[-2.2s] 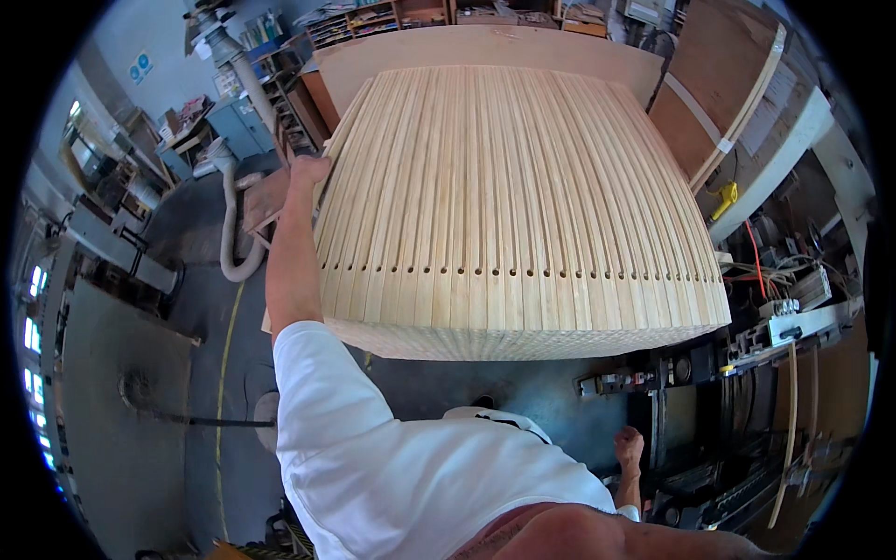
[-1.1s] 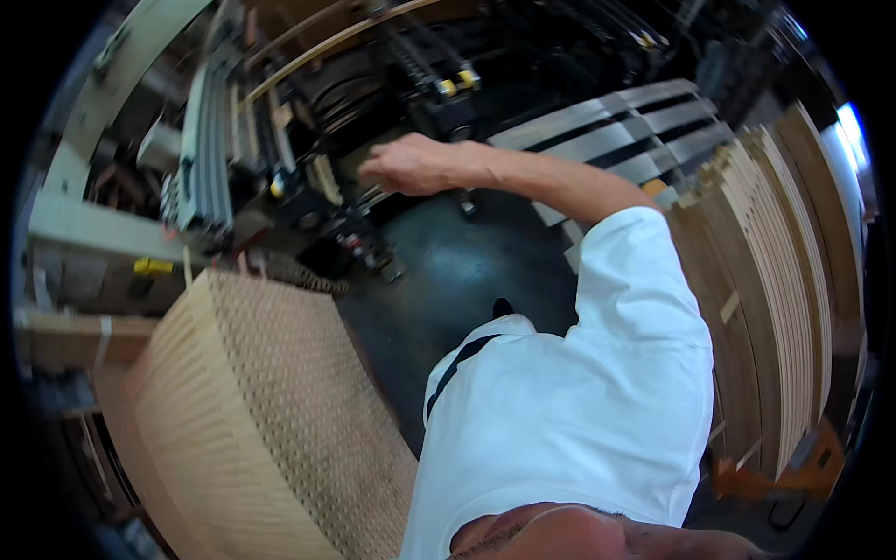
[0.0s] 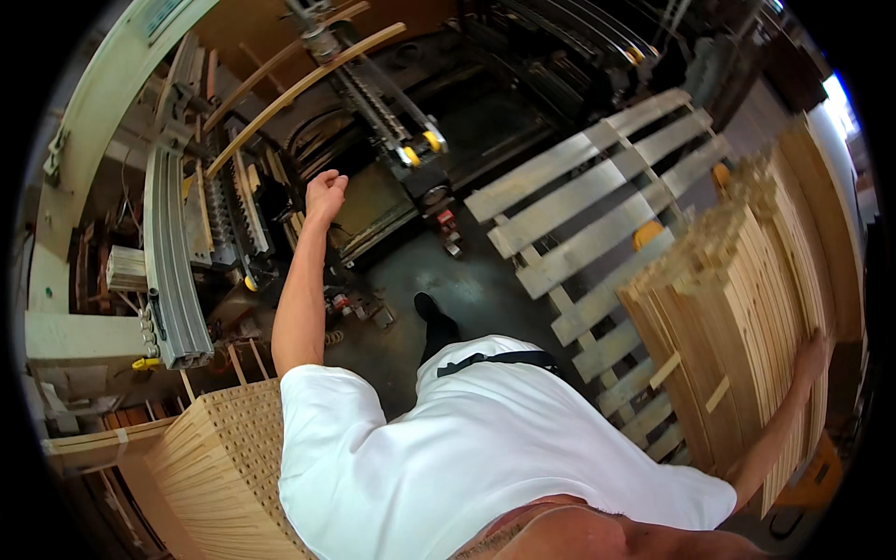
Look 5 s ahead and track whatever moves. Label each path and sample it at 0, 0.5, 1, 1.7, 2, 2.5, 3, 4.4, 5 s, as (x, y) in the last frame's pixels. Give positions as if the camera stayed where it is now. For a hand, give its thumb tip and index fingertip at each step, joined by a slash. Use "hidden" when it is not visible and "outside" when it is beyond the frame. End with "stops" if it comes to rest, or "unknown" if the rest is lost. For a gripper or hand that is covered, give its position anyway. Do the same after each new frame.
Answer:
long grooved wooden slat: (294, 91) (296, 93) (324, 163) (325, 271) (312, 262) (262, 390) (228, 555) (172, 420) (172, 420)
long grooved wooden slat: (812, 329) (755, 139) (416, 84) (325, 95) (314, 102) (312, 98) (292, 104) (300, 81) (300, 81)
left hand: (344, 174)/(337, 171) (303, 109)/(286, 99) (345, 156)/(336, 147) (348, 262)/(335, 252) (320, 286)/(306, 280) (300, 447)/(282, 447) (222, 551)/(230, 548) (220, 369)/(218, 368) (347, 543)/(342, 538)
right hand: (813, 340)/(819, 327) (752, 149)/(729, 90) (370, 80)/(336, 75) (287, 108)/(285, 105) (276, 115)/(275, 114) (275, 114)/(278, 112) (254, 126)/(250, 119) (366, 313)/(360, 310) (420, 309)/(418, 309)

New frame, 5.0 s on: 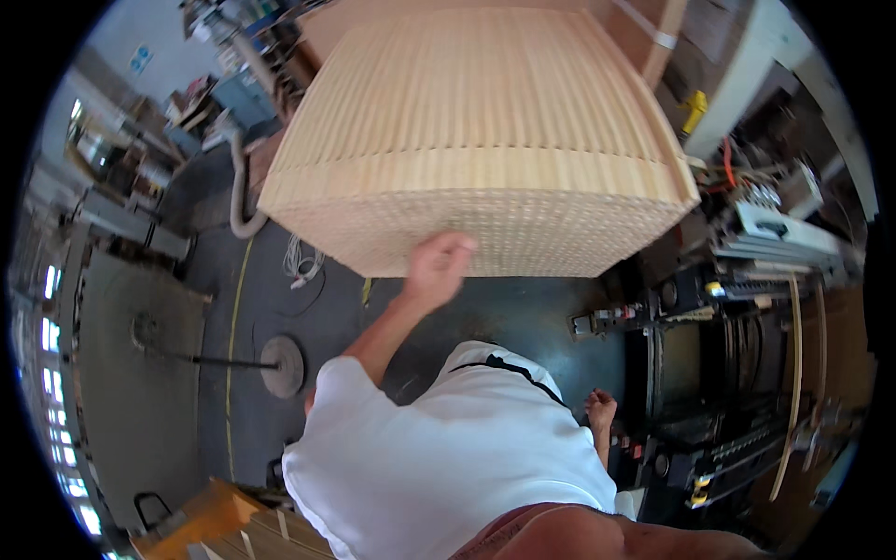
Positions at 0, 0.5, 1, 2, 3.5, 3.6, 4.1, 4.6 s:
long grooved wooden slat: (797, 385) (797, 385) (797, 385) (797, 385) (771, 390) (763, 394) (685, 405) (697, 388)
long grooved wooden slat: hidden hidden hidden outside (730, 505) (735, 498) (772, 396) (785, 379)
left hand: (464, 250)/(469, 243) (241, 212)/(261, 196) (242, 202)/(258, 197) (570, 445)/(582, 443) (774, 402)/(780, 395) (771, 404)/(776, 396) (692, 428)/(699, 419) (691, 393)/(696, 376)
right hand: (590, 391)/(590, 388) (561, 328)/(563, 323) (555, 374)/(553, 371) outside (739, 512)/(766, 491) (744, 502)/(769, 480) (778, 371)/(784, 356) (790, 358)/(791, 356)

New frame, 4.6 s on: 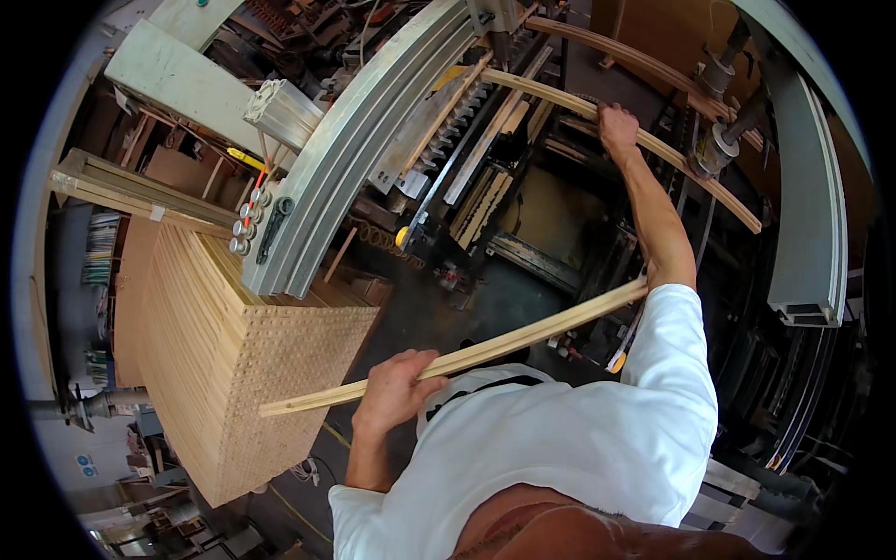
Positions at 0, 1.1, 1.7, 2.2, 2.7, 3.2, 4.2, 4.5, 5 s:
long grooved wooden slat: (455, 361) (166, 425) (213, 246) (209, 252) hidden hidden hidden hidden hidden
long grooved wooden slat: (627, 130) (620, 121) (636, 124) (636, 124) (636, 124) (636, 124) (636, 124) (636, 124) (600, 188)
long grooved wooden slat: hidden hidden hidden hidden hidden outside outside outside (691, 327)
left hand: (444, 381)/(437, 359) (168, 417)/(177, 410) (192, 233)/(197, 244) (208, 250)/(200, 240) (451, 483)/(467, 467) (507, 496)/(525, 486) (530, 333)/(533, 320) (604, 188)/(609, 160) (625, 218)/(630, 199)
right hand: (602, 114)/(602, 109) (580, 110)/(585, 94) (519, 316)/(526, 304) (500, 370)/(509, 359) (477, 493)/(491, 488) outside outside outside (685, 374)/(694, 321)

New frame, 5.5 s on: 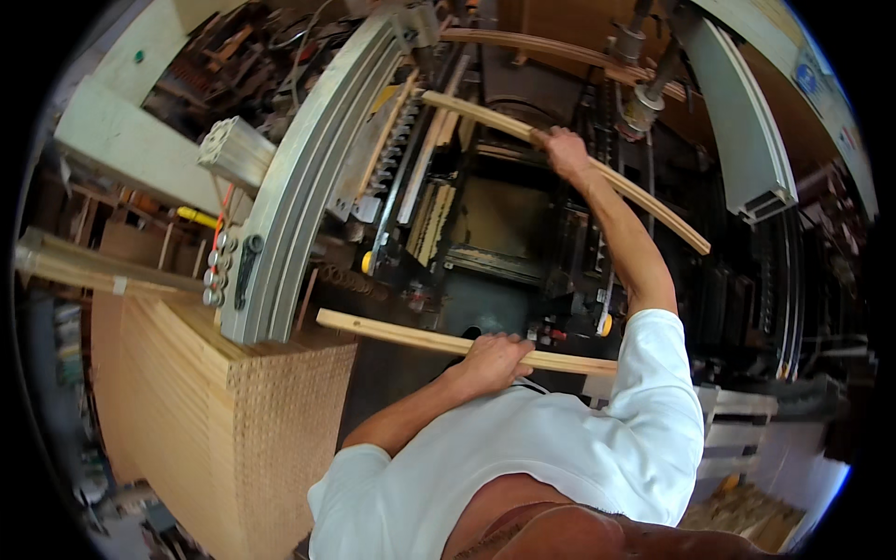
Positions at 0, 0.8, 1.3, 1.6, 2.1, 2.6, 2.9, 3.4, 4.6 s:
long grooved wooden slat: (483, 350) (464, 394) (442, 419) (420, 443) (257, 531) (178, 420) (175, 344) (176, 320) hidden
long grooved wooden slat: (577, 154) (556, 111) (559, 110) (562, 109) (565, 108) (576, 116) stops
left hand: (527, 370)/(524, 353) (524, 397)/(513, 383) (500, 416)/(488, 400) (453, 441)/(440, 422) outside/(268, 546) (148, 389)/(154, 393) (155, 321)/(158, 335) (166, 302)/(165, 304) (554, 471)/(566, 460)
right hand: (551, 147)/(534, 131) (538, 106)/(533, 99) (540, 104)/(532, 97) (538, 103)/(533, 96) (532, 98)/(533, 87) (443, 293)/(434, 277) (461, 360)/(461, 347) (440, 388)/(440, 373) outside

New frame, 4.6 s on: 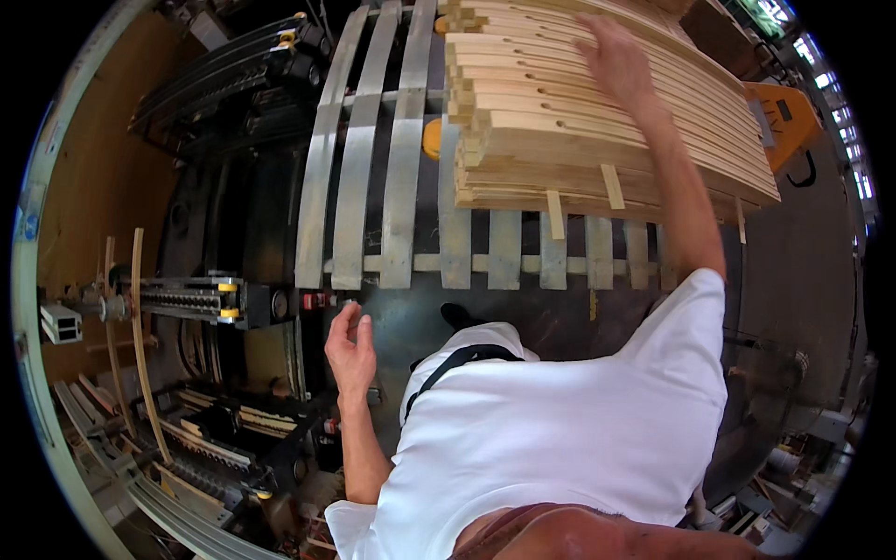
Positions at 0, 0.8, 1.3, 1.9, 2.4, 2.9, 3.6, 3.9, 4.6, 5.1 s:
long grooved wooden slat: (140, 347) (140, 347) (144, 357) (245, 402) (258, 454) (303, 514) outside outside outside hidden
long grooved wooden slat: hidden outside (240, 251) (172, 329) (151, 340) (152, 343) (146, 371) (141, 352) stops
left hand: (365, 321)/(355, 307) (301, 353)/(292, 349) (157, 356)/(140, 359) (255, 378)/(247, 377) (276, 440)/(267, 446) (334, 516)/(330, 523) outside outside outside (328, 471)/(304, 460)
right hand: (579, 46)/(577, 19) outside (203, 278)/(168, 283) (167, 354)/(157, 368) (150, 362)/(148, 363) (149, 366)/(148, 368) (160, 407)/(149, 407) (234, 458)/(225, 462) (334, 435)/(320, 430) (373, 395)/(345, 386)

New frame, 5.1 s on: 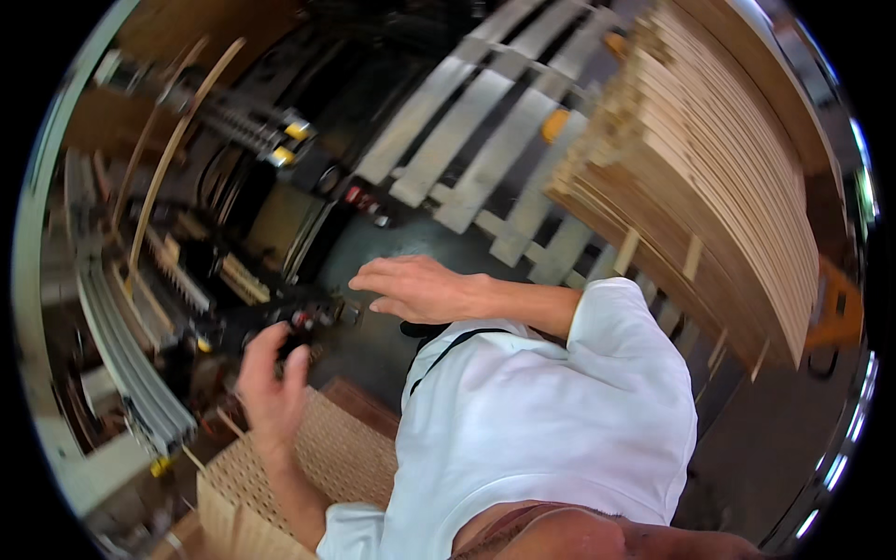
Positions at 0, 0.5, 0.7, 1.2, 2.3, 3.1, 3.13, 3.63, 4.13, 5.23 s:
long grooved wooden slat: (168, 157) (168, 157) (168, 157) (168, 157) (251, 265) (236, 304) (236, 304) (252, 410) outside (214, 518)
long grooved wooden slat: hidden (739, 258) (732, 258) (601, 122) (192, 154) (170, 157) (170, 157) (173, 151) (148, 183) (139, 203)
left hand: (292, 354)/(275, 329) (459, 252)/(454, 237) (439, 239)/(434, 225) (227, 175)/(213, 169) (281, 245)/(273, 236) (261, 299)/(252, 303) (260, 301)/(251, 306) (286, 434)/(279, 442) outside (237, 490)/(219, 495)
right hand: (380, 308)/(360, 284) (743, 289)/(756, 282) (746, 292)/(754, 285) (633, 177)/(615, 132) (191, 175)/(179, 184) (170, 176)/(167, 178) (170, 176)/(167, 178) (172, 173)/(169, 174) (157, 216)/(149, 210) (360, 316)/(353, 305)

